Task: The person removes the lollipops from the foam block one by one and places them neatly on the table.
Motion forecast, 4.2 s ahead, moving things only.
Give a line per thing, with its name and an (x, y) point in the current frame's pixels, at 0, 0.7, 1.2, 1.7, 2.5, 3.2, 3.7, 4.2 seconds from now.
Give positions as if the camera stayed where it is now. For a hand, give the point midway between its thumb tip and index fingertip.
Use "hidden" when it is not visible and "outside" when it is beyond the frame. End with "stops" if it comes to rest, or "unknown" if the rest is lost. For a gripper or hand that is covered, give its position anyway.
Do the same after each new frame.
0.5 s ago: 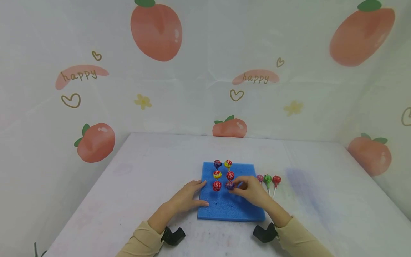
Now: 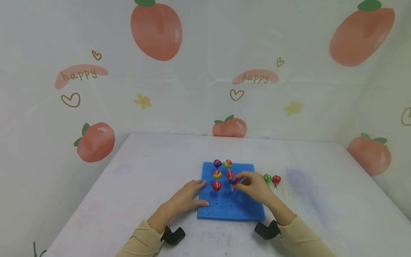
purple lollipop: (233, 181) (238, 179) (244, 178) (249, 177) (252, 175) (257, 174) (261, 173) (264, 174)
right hand: (231, 185) (236, 184) (242, 184) (246, 183) (251, 182) (256, 181) (259, 181) (263, 181)

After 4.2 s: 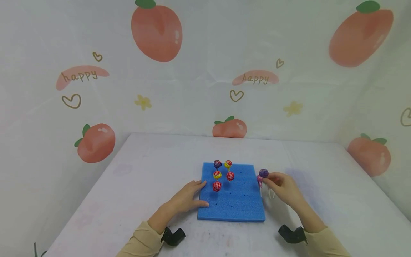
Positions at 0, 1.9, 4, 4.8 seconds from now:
purple lollipop: (264, 174) (273, 173) (284, 175) (286, 179)
right hand: (263, 181) (274, 181) (285, 184) (287, 186)

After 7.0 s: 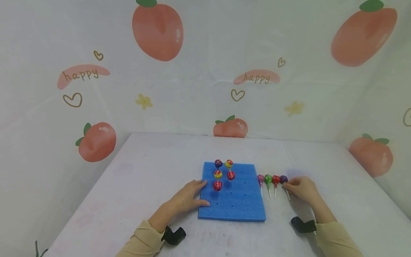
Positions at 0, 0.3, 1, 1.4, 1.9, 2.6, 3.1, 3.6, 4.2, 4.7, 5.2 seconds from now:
red lollipop: (231, 176) (231, 176) (231, 176) (231, 176) (231, 176) (231, 176) (231, 176) (231, 175) (234, 172) (238, 173) (242, 173)
right hand: (286, 188) (286, 188) (287, 187) (278, 182) (254, 180) (235, 179) (228, 181) (228, 180) (231, 177) (235, 178) (240, 179)

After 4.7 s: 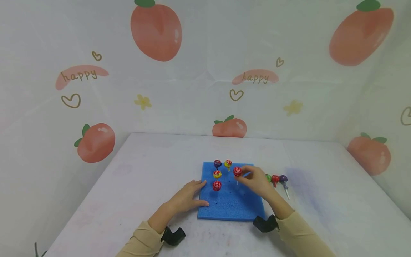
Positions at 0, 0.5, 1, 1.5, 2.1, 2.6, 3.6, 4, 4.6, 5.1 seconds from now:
red lollipop: (237, 173) (241, 172) (245, 173) (249, 172) (252, 171) (258, 169) (266, 168) (270, 168) (272, 169) (277, 168)
right hand: (234, 177) (239, 178) (243, 179) (248, 179) (251, 178) (256, 176) (265, 175) (270, 174) (273, 175) (278, 174)

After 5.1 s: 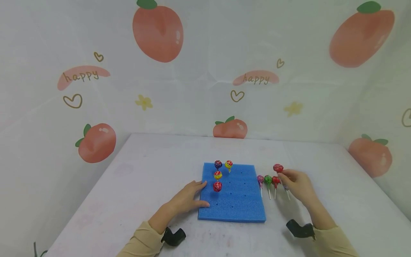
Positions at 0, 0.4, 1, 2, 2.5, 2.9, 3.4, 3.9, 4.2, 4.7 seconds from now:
red lollipop: (278, 169) (281, 169) (286, 170) (290, 172) (293, 174) (294, 176) stops
right hand: (279, 175) (283, 174) (287, 175) (292, 179) (295, 180) (297, 182) (297, 183) stops

